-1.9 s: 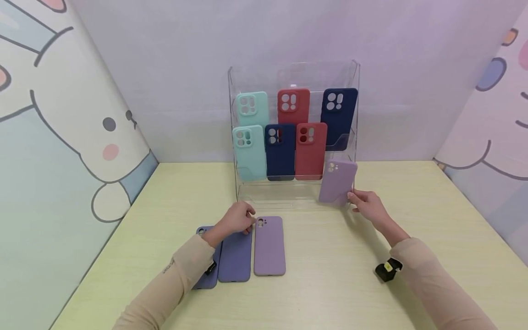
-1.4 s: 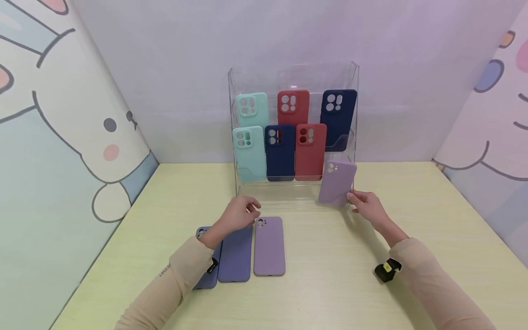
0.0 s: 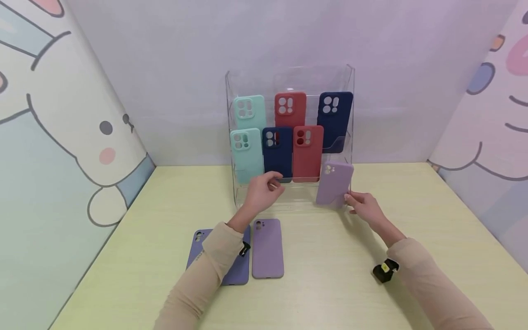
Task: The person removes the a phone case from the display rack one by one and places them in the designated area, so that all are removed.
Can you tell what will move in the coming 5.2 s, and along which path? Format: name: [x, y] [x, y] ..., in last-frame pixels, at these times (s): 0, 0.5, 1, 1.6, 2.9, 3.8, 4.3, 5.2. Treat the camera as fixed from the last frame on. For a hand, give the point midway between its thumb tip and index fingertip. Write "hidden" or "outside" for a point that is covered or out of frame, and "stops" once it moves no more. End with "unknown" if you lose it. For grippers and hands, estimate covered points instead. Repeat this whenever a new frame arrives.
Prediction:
light purple phone case: [334, 184] [334, 184] [334, 184] [334, 184] [334, 185] [330, 180] [327, 182] [318, 190]
left hand: [283, 183] [297, 175] [313, 167] [328, 163] [331, 167] [327, 162] [323, 165] [312, 174]

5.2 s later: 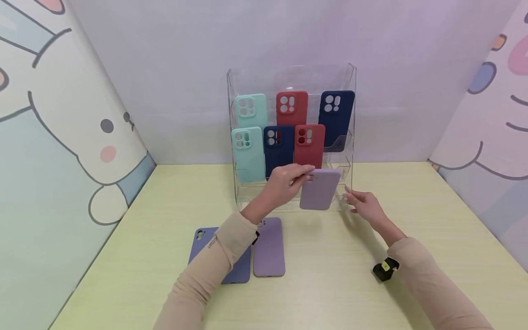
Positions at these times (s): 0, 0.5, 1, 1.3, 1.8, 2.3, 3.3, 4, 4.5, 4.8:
light purple phone case: [319, 189] [314, 199] [309, 209] [308, 214] [307, 227] [305, 236] [299, 240] stops
left hand: [314, 173] [308, 183] [303, 195] [302, 199] [300, 211] [298, 214] [289, 213] [286, 217] stops

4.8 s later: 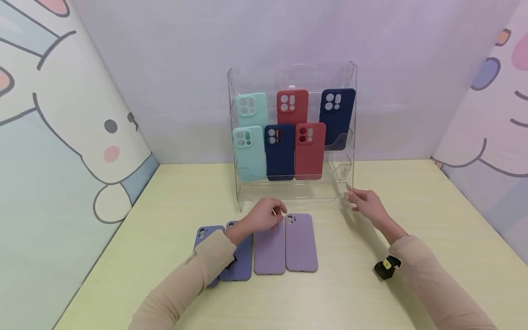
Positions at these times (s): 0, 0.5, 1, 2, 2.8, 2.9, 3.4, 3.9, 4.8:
left hand: [285, 218] [282, 218] [276, 216] [244, 189] [229, 159] [231, 158] stops
right hand: [352, 191] [352, 191] [351, 191] [351, 191] [352, 191] [352, 191] [353, 190] [356, 177] [338, 136]

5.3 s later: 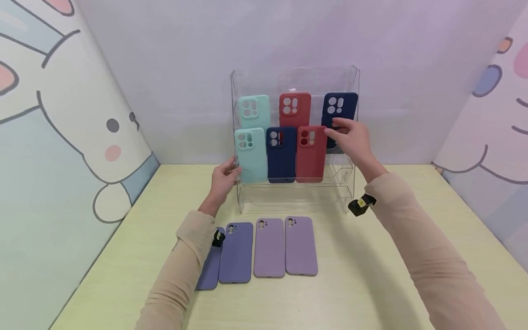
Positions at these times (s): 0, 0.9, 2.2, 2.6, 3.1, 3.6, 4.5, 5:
red phone case: [311, 154] [312, 154] [327, 143] [331, 154] [335, 169] [340, 191] [342, 239] [338, 246]
right hand: [331, 123] [327, 127] [348, 113] [351, 125] [357, 142] [360, 162] [353, 206] [346, 216]

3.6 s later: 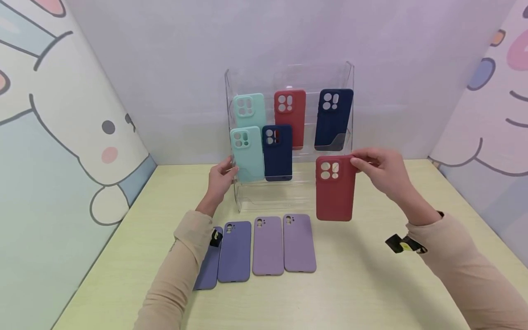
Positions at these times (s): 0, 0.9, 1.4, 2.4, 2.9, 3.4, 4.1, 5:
red phone case: [336, 188] [339, 235] [335, 243] stops
right hand: [355, 158] [350, 202] [344, 213] [338, 217] [333, 204] [327, 181] [313, 154] [296, 127]

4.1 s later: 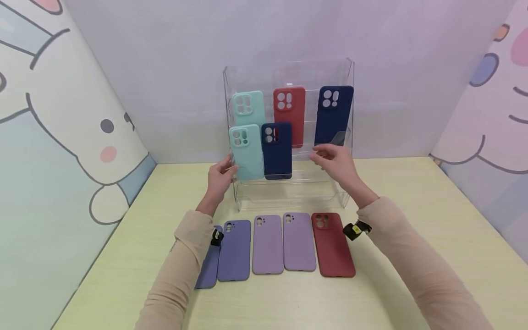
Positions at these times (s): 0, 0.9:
right hand: [312, 152] [295, 125]

